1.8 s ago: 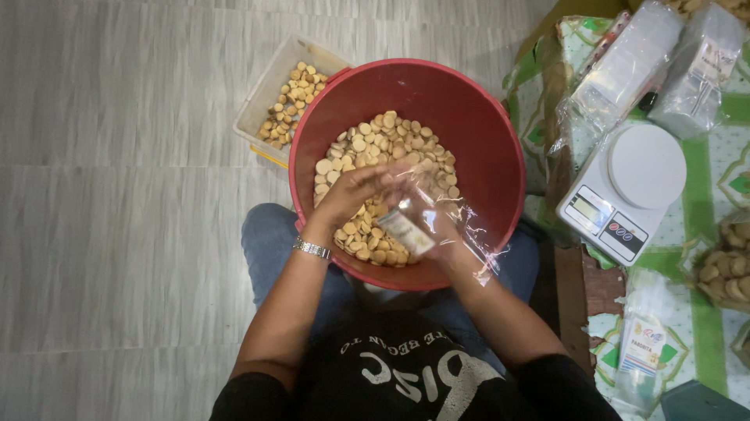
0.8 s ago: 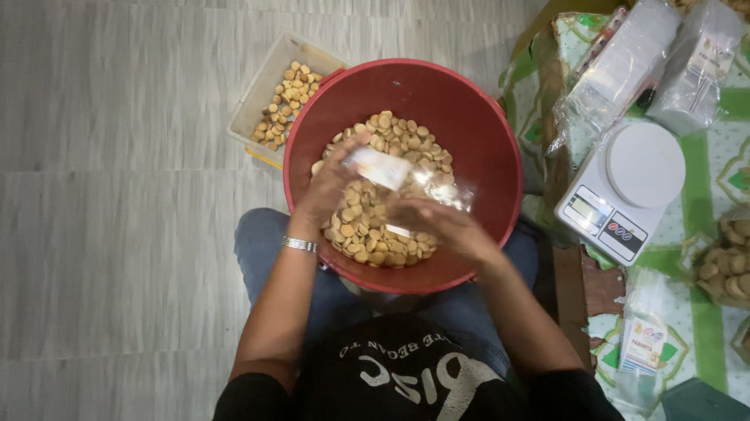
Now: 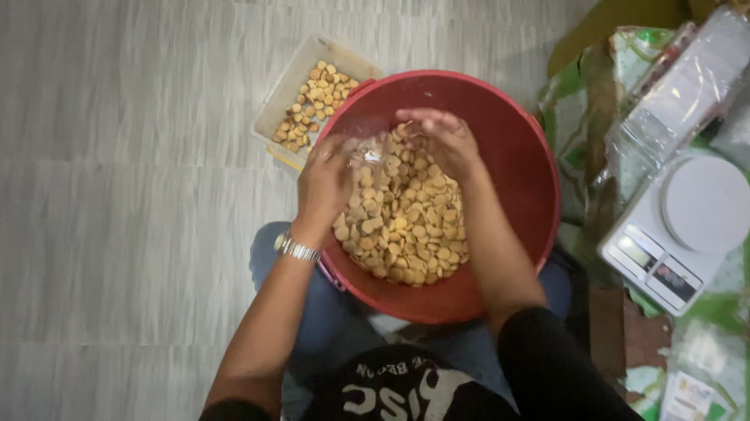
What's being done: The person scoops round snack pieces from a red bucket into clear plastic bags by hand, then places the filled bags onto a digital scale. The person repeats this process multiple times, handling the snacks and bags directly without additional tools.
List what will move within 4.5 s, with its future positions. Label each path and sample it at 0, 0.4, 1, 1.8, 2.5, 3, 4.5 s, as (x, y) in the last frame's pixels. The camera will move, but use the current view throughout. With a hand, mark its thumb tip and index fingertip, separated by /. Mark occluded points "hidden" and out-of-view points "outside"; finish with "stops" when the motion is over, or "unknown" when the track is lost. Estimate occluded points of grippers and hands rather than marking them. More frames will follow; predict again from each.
clear plastic bag with label: (370, 170) (344, 185) (348, 171) (353, 177) (403, 189) (371, 188) (380, 182)
handful of round snacks: hidden hidden hidden (381, 248) (416, 186) hidden hidden
left hand: (350, 166)/(355, 143) (315, 182)/(319, 152) (320, 180)/(323, 148) (334, 179)/(337, 150) (381, 192)/(389, 164) (353, 191)/(353, 162) (370, 190)/(369, 184)
right hand: (424, 125)/(411, 115) (336, 196)/(337, 186) (354, 219)/(354, 218) (374, 216)/(365, 226) (431, 158)/(407, 161) (449, 202)/(465, 195) (416, 170)/(398, 174)

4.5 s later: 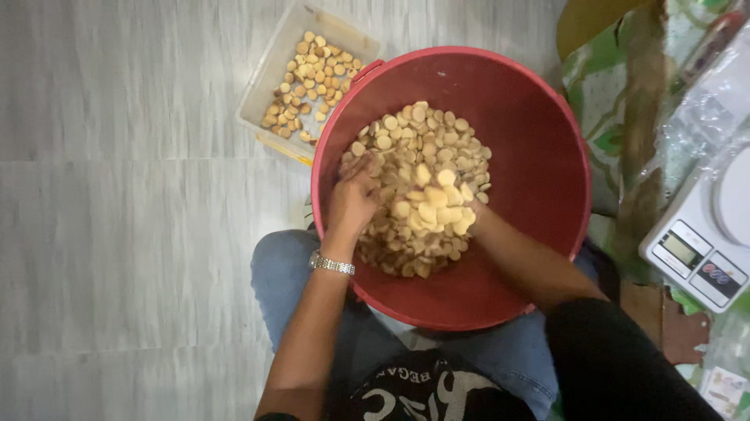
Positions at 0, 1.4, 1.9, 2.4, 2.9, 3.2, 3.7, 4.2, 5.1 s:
clear plastic bag with label: (389, 178) (379, 171) (382, 171) (386, 169) (397, 186) (390, 184) (386, 190) (394, 184) (416, 158)
left hand: (378, 187)/(377, 181) (349, 181)/(356, 149) (382, 201)/(355, 142) (363, 168)/(362, 151) (365, 212)/(375, 183) (368, 198)/(374, 181) (374, 209)/(377, 190) (368, 204)/(372, 175) (337, 212)/(400, 165)
right hand: (428, 160)/(406, 164) (431, 190)/(434, 190) (429, 167)/(414, 165) (404, 155)/(398, 151) (426, 208)/(422, 174) (418, 208)/(412, 173) (400, 214)/(396, 196) (454, 183)/(460, 144) (515, 265)/(498, 242)

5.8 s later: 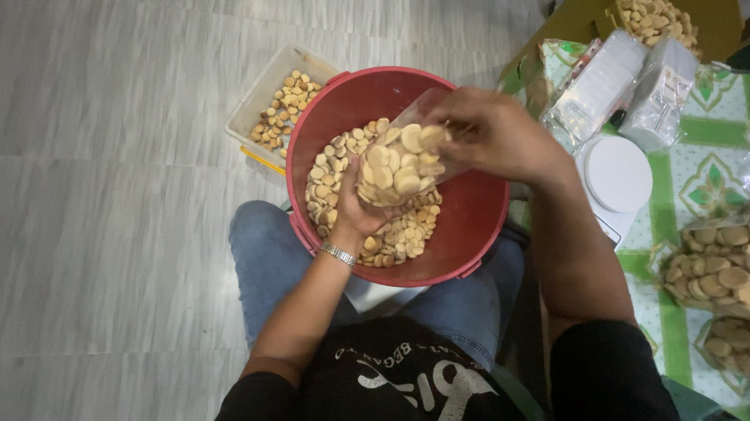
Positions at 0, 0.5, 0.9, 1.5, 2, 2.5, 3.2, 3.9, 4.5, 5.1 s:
clear plastic bag with label: (403, 157) (391, 150) (402, 149) (655, 133) (662, 150) (659, 161) (659, 161) (668, 151) stops
left hand: (350, 160)/(388, 149) (328, 153)/(379, 136) (343, 145)/(388, 127) (362, 168)/(382, 176) (341, 172)/(360, 178) (331, 194)/(326, 177) (328, 188)/(326, 175) stops
right hand: (444, 148)/(435, 120) (451, 182)/(439, 132) (434, 177)/(432, 166) (737, 98)/(740, 101) outside (407, 194)/(402, 181) (367, 219)/(359, 211) outside outside outside

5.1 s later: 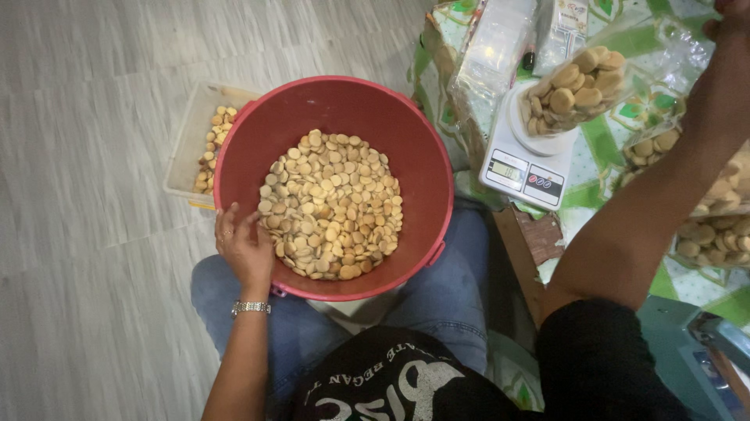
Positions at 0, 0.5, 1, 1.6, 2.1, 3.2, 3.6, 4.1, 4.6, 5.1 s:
clear plastic bag with label: (577, 89) (575, 93) (576, 92) (723, 245) (722, 240) hidden hidden hidden hidden hidden
clear plastic bag with label: hidden hidden hidden (594, 276) (597, 268) (356, 215) (325, 231) (334, 212) (349, 212) (347, 208)
left hand: (262, 224)/(258, 215) (262, 228)/(258, 217) (264, 228)/(251, 211) (265, 224)/(254, 211) (267, 224)/(258, 210) (336, 190)/(343, 191) (278, 189)/(301, 211) (323, 190)/(327, 212) (346, 214)/(351, 214) (337, 211)/(340, 213)
right hand: (735, 19)/(722, 6) (626, 55)/(646, 42) (654, 80)/(674, 66) (746, 189)/outside (598, 247)/(636, 247) (363, 172)/(360, 178) (294, 237)/(310, 245) (330, 172)/(338, 189) (351, 173)/(363, 195) (343, 189)/(357, 184)

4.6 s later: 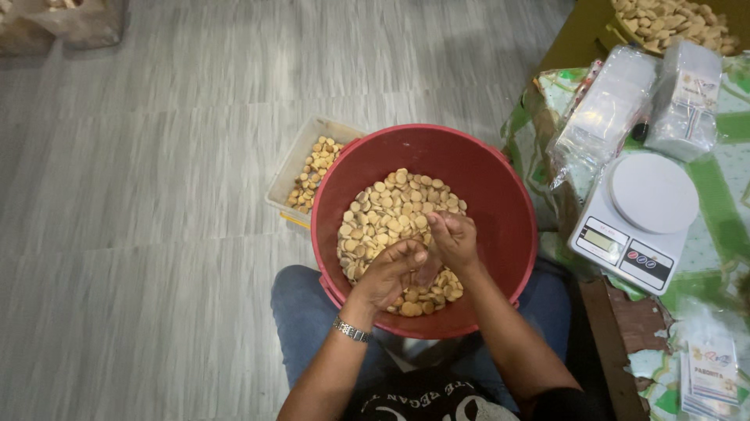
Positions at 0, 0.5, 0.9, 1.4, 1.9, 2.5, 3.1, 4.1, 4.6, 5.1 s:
clear plastic bag with label: (424, 251) (422, 246) (409, 227) (411, 230) (410, 212) (415, 218) (425, 232) (427, 275) (427, 283) (426, 285)
left hand: (420, 253)/(424, 253) (410, 248)/(412, 249) (412, 250)/(412, 242) (400, 234)/(392, 232) (386, 251)/(412, 231) (393, 242)/(405, 239) (445, 282)/(452, 258) (374, 230)/(376, 228) (379, 229)/(389, 233) (384, 227)/(396, 233)
right hand: (432, 214)/(438, 236) (420, 228)/(434, 225) (420, 242)/(425, 235) (419, 239)/(413, 226) (453, 230)/(446, 219) (453, 228)/(446, 212) (419, 247)/(405, 225) (414, 236)/(391, 233) (395, 250)/(384, 242) (388, 260)/(382, 248)

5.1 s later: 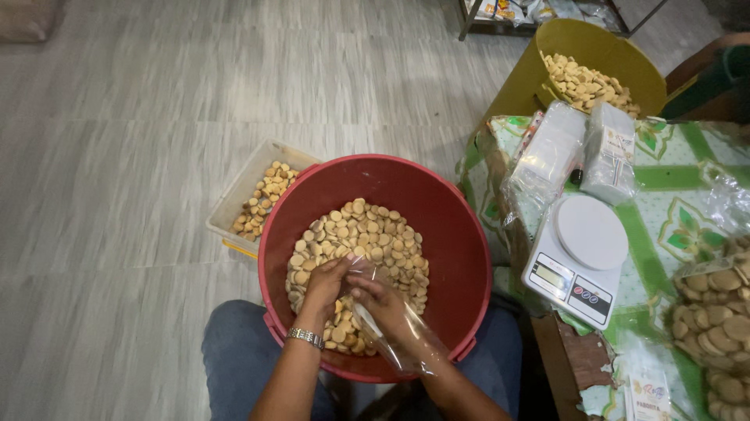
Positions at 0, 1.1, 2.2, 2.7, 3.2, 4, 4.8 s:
clear plastic bag with label: (393, 318) (412, 296) (398, 319) (410, 311) (369, 240) (319, 240) (316, 242)
left hand: (349, 256)/(361, 263) (359, 249)/(375, 247) (356, 265)/(361, 268) (367, 287)/(378, 264) (320, 229)/(309, 213) (294, 248)/(297, 220) (291, 253)/(292, 228)
right hand: (353, 292)/(347, 279) (383, 255)/(370, 255) (372, 297)/(360, 282) (388, 291)/(359, 296) (411, 253)/(406, 228) (350, 227)/(360, 220) (338, 281)/(339, 289)

